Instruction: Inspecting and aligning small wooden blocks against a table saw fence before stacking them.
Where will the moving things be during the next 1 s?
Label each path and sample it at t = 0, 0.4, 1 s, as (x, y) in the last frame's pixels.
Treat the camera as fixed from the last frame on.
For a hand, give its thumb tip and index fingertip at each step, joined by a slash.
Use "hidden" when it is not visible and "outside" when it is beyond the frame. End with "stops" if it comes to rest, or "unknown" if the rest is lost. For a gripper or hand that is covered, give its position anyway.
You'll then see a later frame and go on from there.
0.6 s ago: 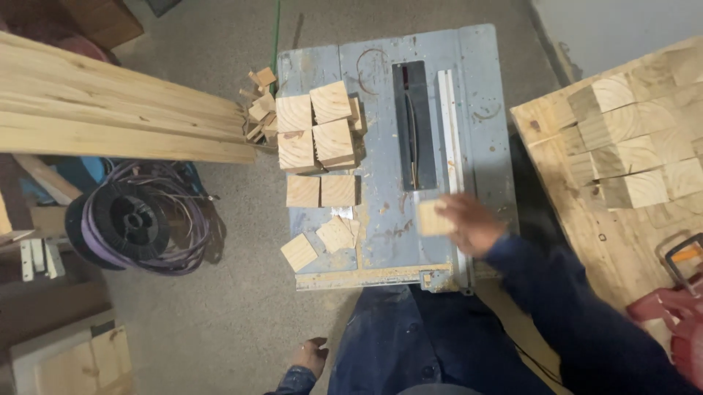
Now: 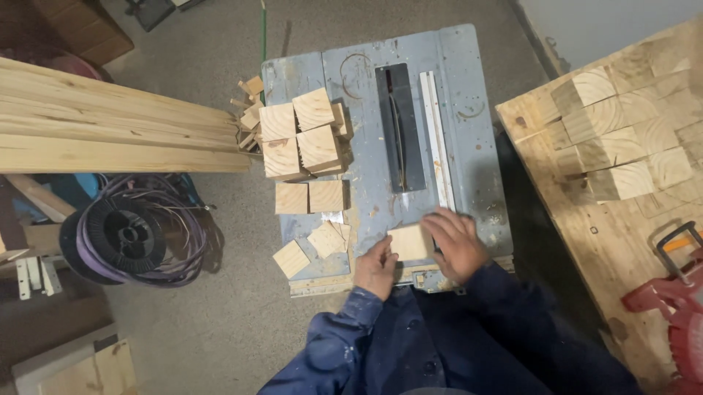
small light wooden block: (411, 242) (423, 218) (418, 195)
left hand: (403, 257)/(394, 238) (410, 236)/(409, 218) (386, 266)/(389, 250)
right hand: (424, 258)/(419, 223) (428, 235)/(428, 214) (422, 206)/(420, 195)

